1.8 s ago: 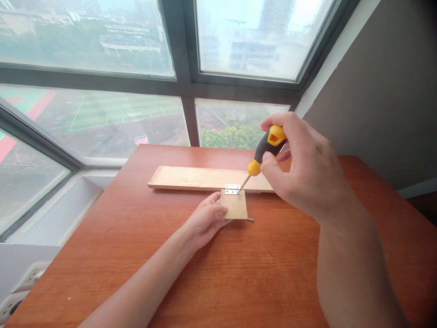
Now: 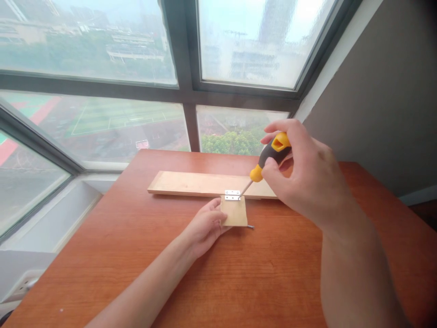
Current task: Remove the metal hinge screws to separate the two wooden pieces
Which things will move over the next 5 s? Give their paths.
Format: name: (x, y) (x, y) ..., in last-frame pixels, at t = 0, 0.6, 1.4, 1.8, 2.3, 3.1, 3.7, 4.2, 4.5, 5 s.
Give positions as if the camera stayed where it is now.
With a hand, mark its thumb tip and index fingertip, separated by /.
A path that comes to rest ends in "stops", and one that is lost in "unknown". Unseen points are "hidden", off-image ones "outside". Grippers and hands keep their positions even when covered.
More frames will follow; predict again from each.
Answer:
right hand: (266, 159)/(264, 134) (262, 156)/(265, 132) (269, 152)/(269, 132) (266, 158)/(267, 136) (277, 155)/(275, 126) (236, 190)/(243, 191) (243, 195)/(242, 200) (243, 194)/(244, 198) (243, 196)/(245, 201) (243, 197)/(245, 202)

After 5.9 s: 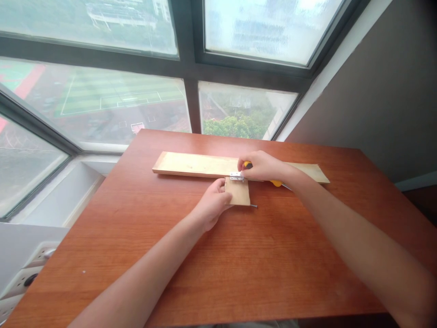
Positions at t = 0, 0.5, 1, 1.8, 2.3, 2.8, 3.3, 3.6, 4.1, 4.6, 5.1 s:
yellow and black screwdriver: (268, 179) (272, 181) (271, 180) (272, 178) (282, 205) (310, 199) (281, 162) (274, 148) stops
small square wooden piece: (237, 191) (229, 194) (234, 209) (234, 209) (234, 209) (234, 209) (234, 209) (234, 209) (234, 209) (232, 204) (233, 208)
silver screw: hidden hidden (244, 175) (246, 171) (262, 207) (265, 212) stops
left hand: (236, 200)/(236, 183) (232, 191)/(230, 184) (226, 184)/(226, 185) (233, 181)/(234, 184) (228, 181)/(235, 181) (228, 179)/(226, 163) (224, 177)/(229, 167) (224, 180)/(228, 173) (227, 184)/(229, 175) (234, 192)/(230, 170) (225, 183)/(222, 165)
right hand: (247, 173)/(241, 174) (249, 172)/(245, 174) (248, 171)/(245, 173) (250, 166)/(245, 167) (269, 203)/(265, 206) (283, 177)/(273, 162) (288, 126)/(291, 104) (291, 106)/(287, 94) (283, 111)/(277, 111) (282, 110)/(276, 110) (272, 138)/(285, 115)

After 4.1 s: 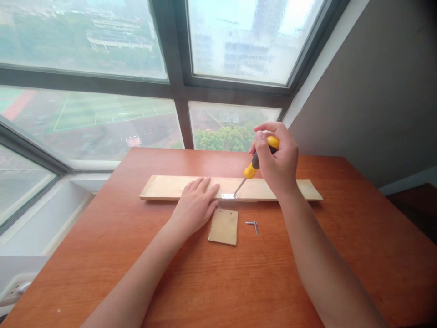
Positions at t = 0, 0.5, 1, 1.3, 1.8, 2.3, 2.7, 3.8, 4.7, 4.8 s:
yellow and black screwdriver: (252, 169) (252, 169) (255, 169) (258, 176) (254, 180) (249, 179) (247, 180) (245, 181) (241, 177) (241, 178)
left hand: (217, 201)/(220, 191) (225, 208)/(220, 186) (216, 199)/(213, 181) (217, 201)/(214, 183) (218, 204)/(216, 187) (219, 206)/(217, 189) (219, 206)/(218, 188) (220, 208)/(217, 192) (235, 199)/(236, 198) (234, 198)/(233, 197)
right hand: (261, 134)/(255, 134) (259, 134)/(254, 133) (253, 158)/(264, 136) (264, 169)/(279, 147) (258, 172)/(273, 150) (255, 170)/(270, 141) (257, 165)/(259, 152) (256, 165)/(261, 152) (239, 169)/(252, 150) (245, 169)/(257, 146)

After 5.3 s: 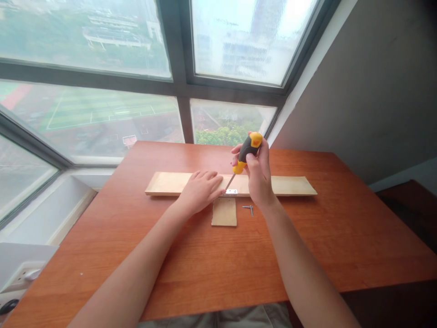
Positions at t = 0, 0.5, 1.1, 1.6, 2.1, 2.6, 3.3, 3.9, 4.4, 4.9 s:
small square wooden piece: (224, 211) (224, 211) (222, 217) (221, 220) (222, 220) (227, 222) stops
left hand: (225, 190)/(224, 181) (221, 198)/(222, 180) (222, 214)/(224, 181) (222, 204)/(223, 182) (225, 212)/(222, 180) (230, 210)/(224, 181) (219, 187)/(222, 180) (218, 187)/(217, 181) (216, 185)/(218, 177) (215, 185)/(218, 181)
right hand: (247, 155)/(249, 138) (248, 152)/(254, 134) (243, 157)/(253, 143) (263, 156)/(265, 143) (266, 154)/(268, 143) (269, 156)/(271, 141) (251, 155)/(257, 135) (253, 154)/(257, 133) (239, 159)/(246, 140) (245, 155)/(247, 141)

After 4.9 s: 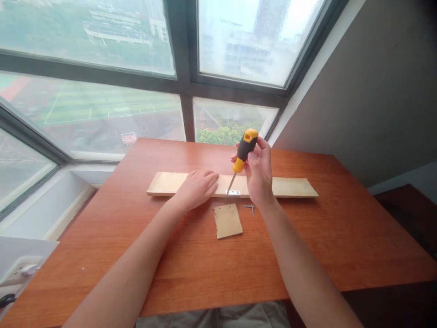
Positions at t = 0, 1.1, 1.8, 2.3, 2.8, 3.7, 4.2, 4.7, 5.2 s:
right hand: (250, 154)/(251, 140) (244, 154)/(246, 143) (249, 152)/(243, 147) (247, 152)/(243, 146) (244, 152)/(245, 143) (245, 150)/(246, 144) (242, 151)/(249, 145) (246, 148)/(247, 143) (245, 141)/(244, 138)

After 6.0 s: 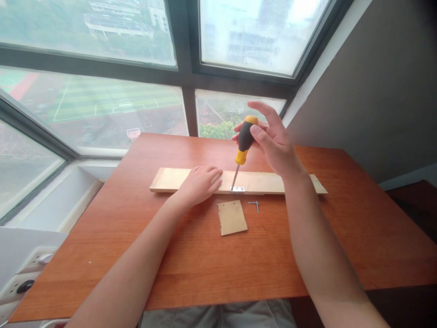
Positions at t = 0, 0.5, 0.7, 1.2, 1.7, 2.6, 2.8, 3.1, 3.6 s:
yellow and black screwdriver: (242, 152) (245, 153) (244, 153) (248, 153) (251, 155) (257, 159) (257, 160) (252, 159) (249, 162)
right hand: (253, 129)/(248, 108) (246, 131)/(243, 117) (253, 133)/(241, 116) (256, 133)/(248, 121) (262, 139)/(253, 129) (272, 144)/(266, 128) (265, 142)/(267, 133) (263, 146)/(257, 131) (256, 148)/(253, 140)

